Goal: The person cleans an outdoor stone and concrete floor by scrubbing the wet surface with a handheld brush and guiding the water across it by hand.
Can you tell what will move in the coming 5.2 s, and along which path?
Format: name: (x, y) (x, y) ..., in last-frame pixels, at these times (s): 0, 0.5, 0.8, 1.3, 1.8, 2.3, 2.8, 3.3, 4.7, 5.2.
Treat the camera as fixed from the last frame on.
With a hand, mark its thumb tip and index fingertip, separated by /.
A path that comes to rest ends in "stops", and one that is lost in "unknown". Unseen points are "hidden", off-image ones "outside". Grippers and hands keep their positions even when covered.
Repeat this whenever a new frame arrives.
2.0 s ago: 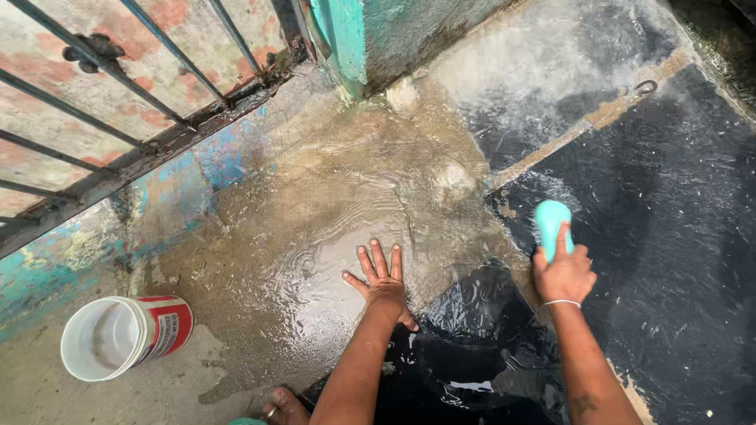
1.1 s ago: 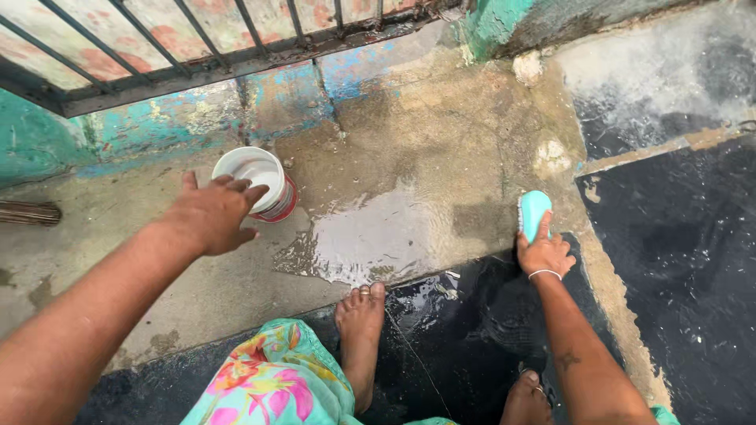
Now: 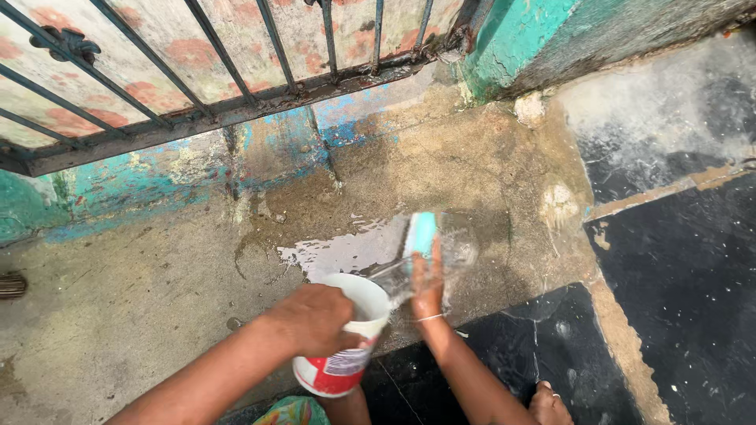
turquoise scrub brush: (422, 238) (400, 221) (520, 201) (393, 213) (348, 222) (558, 165) (364, 160) (475, 197) (606, 273) (409, 295)
red and white plastic bucket: (341, 334) (124, 278) (153, 270) stops
left hand: (358, 343)/(341, 327) (148, 296)/(138, 299) (201, 240)/(183, 245) (304, 260)/(306, 215) (309, 267)/(267, 209) (314, 285)/(281, 214) (315, 285)/(284, 215) (312, 284)/(280, 213) (327, 300)/(344, 254) (394, 311)/(364, 225)
right hand: (412, 260)/(427, 239) (402, 249)/(400, 221) (489, 217)/(515, 190) (395, 236)/(396, 208) (359, 244)/(363, 209) (520, 175)/(547, 149) (371, 186)/(370, 154) (461, 220)/(484, 200) (573, 289)/(606, 271) (423, 319)/(424, 291)

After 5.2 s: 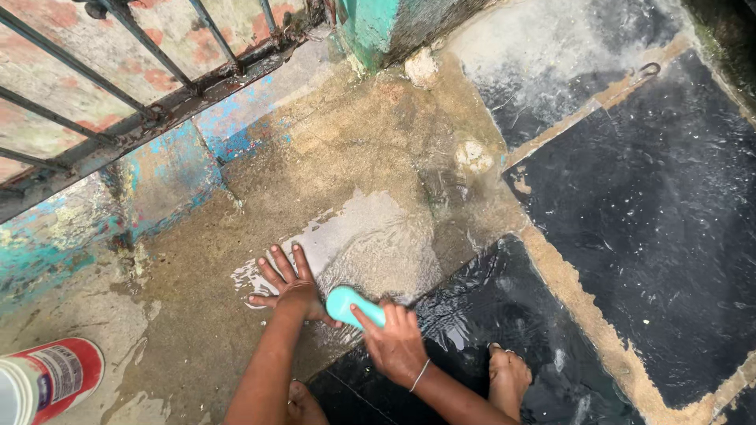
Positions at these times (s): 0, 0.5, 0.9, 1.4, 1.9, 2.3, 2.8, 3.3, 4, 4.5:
turquoise scrub brush: (356, 309) (469, 210) (434, 204) (403, 232) (524, 186) (381, 299) (496, 199) (450, 164) (359, 178) (356, 152)
left hand: (344, 331)/(291, 251) (348, 331)/(293, 255) (348, 331)/(296, 255) (348, 329)/(297, 253) (351, 329)/(297, 255) (350, 328)/(298, 253) (350, 328)/(297, 254) (353, 327)/(299, 252) (355, 324)/(303, 253) (356, 321)/(301, 252)
right hand: (377, 329)/(370, 300) (458, 232)/(480, 205) (436, 235)/(440, 202) (399, 259)/(416, 223) (499, 209)/(515, 176) (397, 314)/(398, 276) (479, 221)/(510, 197) (448, 197)/(452, 163) (373, 208)/(366, 174) (351, 179)/(365, 142)

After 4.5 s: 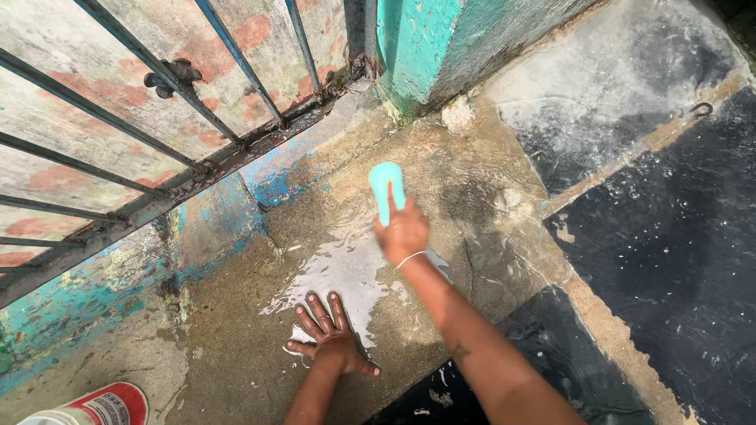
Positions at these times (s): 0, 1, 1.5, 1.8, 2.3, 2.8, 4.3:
turquoise scrub brush: (387, 192) (403, 278) (401, 182) (425, 185) (430, 142) (500, 189) (527, 182)
left hand: (379, 372)/(327, 294) (385, 317)/(333, 290) (401, 206)/(394, 165) (440, 200)/(413, 169) (451, 160)/(434, 123) (503, 202)/(511, 165) (521, 192)/(536, 156)
right hand: (380, 219)/(397, 183) (498, 276)/(545, 249) (515, 288)/(574, 269) (513, 291)/(572, 273) (516, 293)/(571, 276) stops

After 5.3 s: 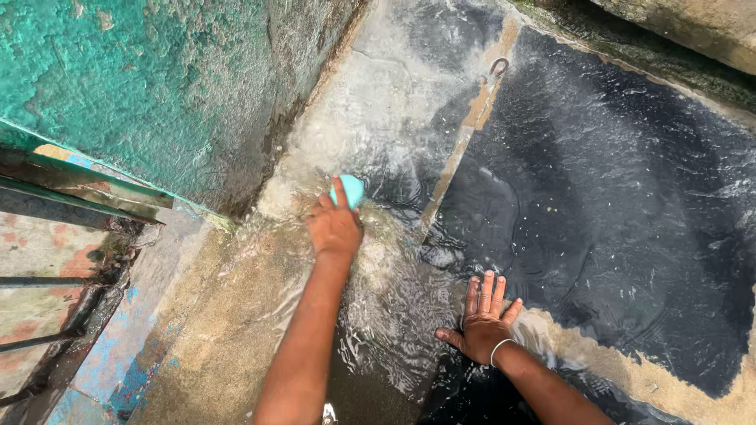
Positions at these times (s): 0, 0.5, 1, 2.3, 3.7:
turquoise scrub brush: (344, 198) (425, 200) (419, 257) (420, 325) (373, 302)
left hand: (355, 211)/(332, 176) (431, 218)/(426, 180) (422, 275)/(417, 234) (425, 338)/(420, 293) (379, 320)/(367, 280)

